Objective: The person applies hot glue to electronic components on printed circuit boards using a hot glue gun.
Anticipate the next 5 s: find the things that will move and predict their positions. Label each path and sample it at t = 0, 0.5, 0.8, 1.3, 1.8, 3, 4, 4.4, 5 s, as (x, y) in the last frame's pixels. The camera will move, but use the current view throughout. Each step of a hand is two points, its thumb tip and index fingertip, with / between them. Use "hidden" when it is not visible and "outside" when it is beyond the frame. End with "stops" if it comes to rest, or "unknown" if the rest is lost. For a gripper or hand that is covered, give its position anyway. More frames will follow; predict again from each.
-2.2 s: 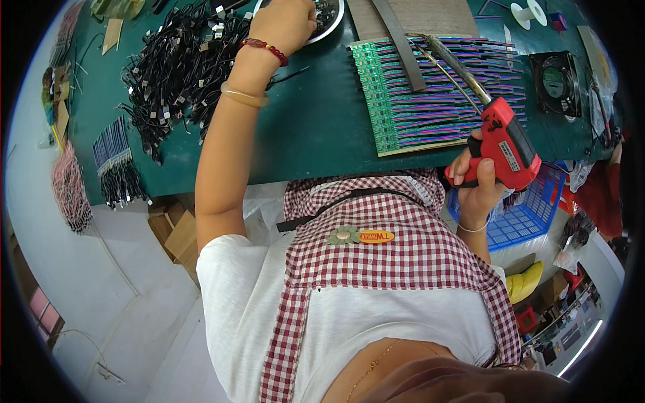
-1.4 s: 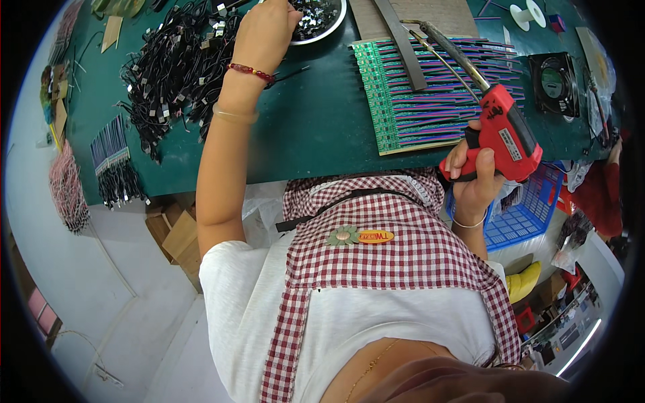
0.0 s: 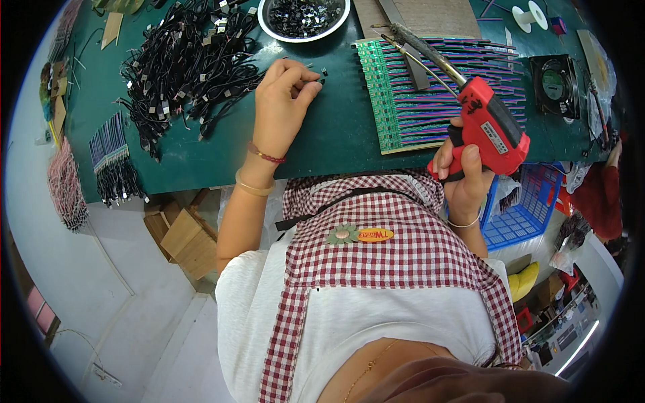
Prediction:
red soldering gun: (486, 117) (443, 120) (428, 117) (437, 108) (425, 118) (458, 158) (456, 158) (464, 163) (484, 155)
small black component: (321, 82) (401, 149) (400, 152) (398, 150) (398, 155) (367, 93) stops
left hand: (311, 83)/(313, 76) (394, 148)/(393, 150) (395, 152)/(392, 149) (387, 147)/(386, 141) (392, 158)/(386, 157) (366, 102)/(355, 104) (367, 100)/(356, 103) (366, 101)/(355, 103) (346, 94)/(336, 98)
right hand: (474, 145)/(457, 118) (406, 156)/(415, 126) (405, 155)/(417, 130) (408, 151)/(416, 134) (404, 160)/(411, 145) (441, 187)/(443, 167) (439, 186)/(442, 169) (446, 189)/(447, 165) (465, 180)/(462, 154)

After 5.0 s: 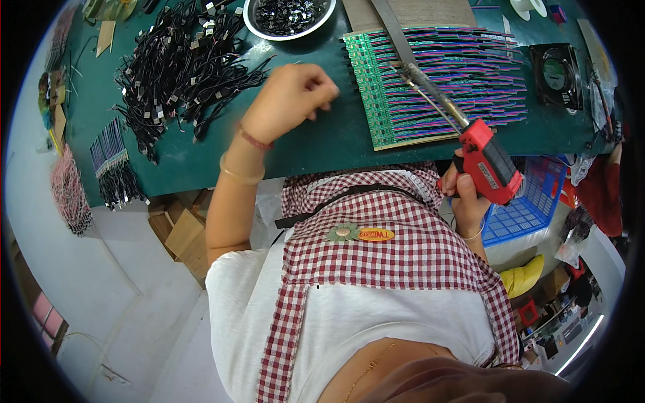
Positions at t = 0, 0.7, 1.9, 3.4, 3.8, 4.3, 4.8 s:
red soldering gun: (483, 149) (493, 128) (465, 149) (456, 164) (454, 163) (564, 184) (591, 161)
small black component: hidden (346, 91) (359, 99) (360, 99) hidden hidden hidden
left hand: (335, 91)/(326, 94) (342, 91)/(340, 92) (357, 100)/(351, 106) (360, 100)/(350, 107) unknown
right hand: (462, 175)/(459, 148) (456, 156)/(459, 127) (448, 179)/(446, 153) (440, 193)/(442, 171) (439, 193)/(441, 168) (540, 197)/(538, 161) (579, 150)/(570, 151)

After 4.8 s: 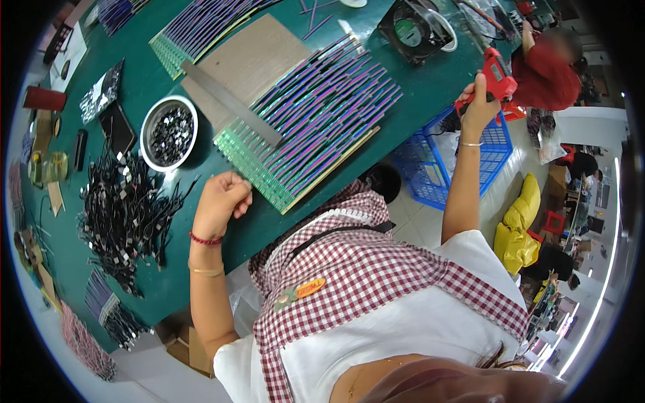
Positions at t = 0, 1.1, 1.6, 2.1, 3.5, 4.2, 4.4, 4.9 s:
red soldering gun: (495, 71) (364, 111) (297, 156) (363, 156) (369, 177) (373, 180) (368, 178) (372, 174)
small black component: hidden (247, 179) (290, 207) (263, 186) hidden (261, 181) stops
left hand: (248, 185)/(244, 191) (237, 178)/(247, 181) (281, 214)/(279, 211) (262, 189)/(261, 197) unknown
right hand: (477, 72)/(471, 79) (338, 165)/(340, 132) (297, 211)/(297, 194) (362, 192)/(351, 169) (369, 210)/(360, 192) (369, 214)/(360, 192) (368, 211)/(359, 191) (369, 207)/(360, 186)

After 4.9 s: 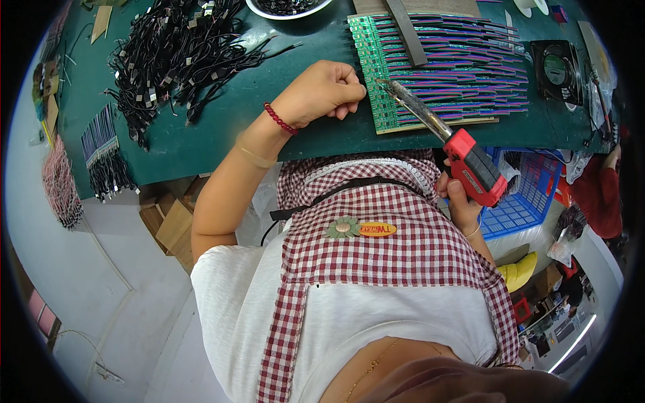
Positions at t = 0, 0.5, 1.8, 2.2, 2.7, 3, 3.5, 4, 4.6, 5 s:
red soldering gun: (468, 155) (478, 154) (514, 134) (509, 126) (506, 125) (500, 120) (435, 85) (436, 104) (472, 140) (460, 161)
small black component: hidden hidden hidden hidden hidden hidden (392, 122) (393, 133) (366, 98) (366, 97)
left hand: (363, 93)/(355, 99) (359, 86)/(350, 93) outside outside (328, 55)/(330, 46) (321, 68)/(331, 67) (383, 109)/(380, 106) (387, 127)/(385, 142) (366, 100)/(362, 107) (364, 99)/(361, 105)
right hand: (449, 182)/(448, 158) (459, 181)/(454, 155) (497, 157)/(484, 129) (492, 152)/(478, 125) (492, 150)/(475, 125) (471, 144)/(466, 119) (400, 128)/(406, 103) (404, 135)/(407, 116) (447, 164)/(452, 140) (444, 189)/(443, 166)

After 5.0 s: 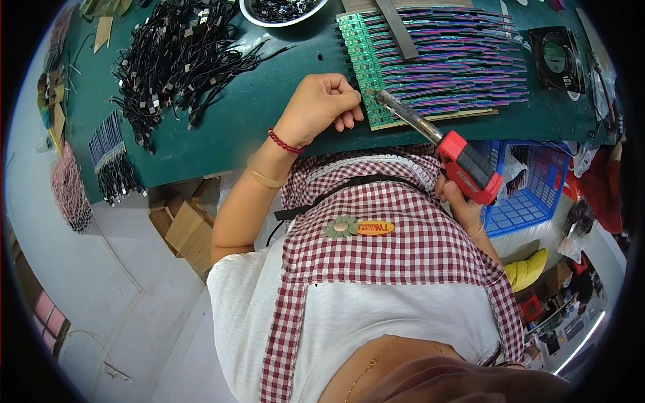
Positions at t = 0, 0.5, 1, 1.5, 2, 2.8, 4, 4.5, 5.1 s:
red soldering gun: (460, 155) (455, 160) (456, 159) (467, 162) (486, 151) (446, 118) (463, 166) stops
small black component: (321, 56) (321, 56) (321, 56) (321, 56) (350, 87) (404, 158) (363, 103) stops
left hand: (358, 96)/(355, 102) (359, 97)/(354, 103) (360, 96)/(355, 103) (360, 97)/(355, 103) (325, 56)/(314, 59) (394, 159)/(392, 153) (363, 106)/(353, 112) stops
right hand: (444, 185)/(443, 161) (436, 187)/(435, 179) (437, 187)/(437, 175) (444, 188)/(445, 168) (464, 178)/(460, 150) (407, 166)/(410, 127) (442, 191)/(444, 180) stops

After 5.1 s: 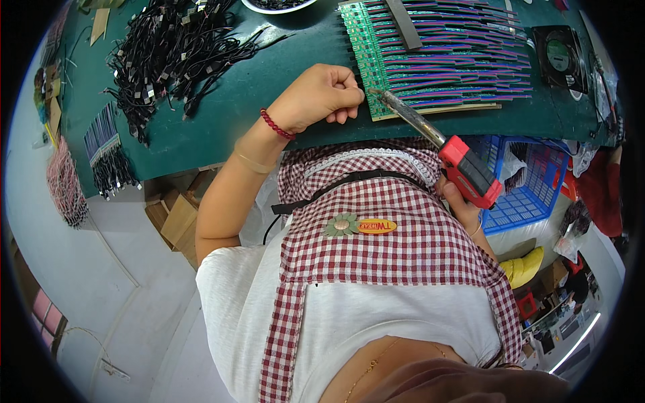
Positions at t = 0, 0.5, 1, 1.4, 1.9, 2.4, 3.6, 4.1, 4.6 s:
red soldering gun: (462, 159) (476, 160) (500, 153) (507, 154) (503, 107) (465, 98) (479, 126) (470, 168) (461, 166)
small black component: hidden hidden hidden hidden hidden (405, 122) (363, 105) stops
right hand: (441, 185)/(441, 174) (453, 186)/(452, 157) (481, 176)/(474, 146) (485, 176)/(479, 142) (470, 137)/(466, 105) (419, 136)/(433, 99) (437, 150)/(445, 119) (450, 192)/(449, 174) (441, 191)/(442, 179)

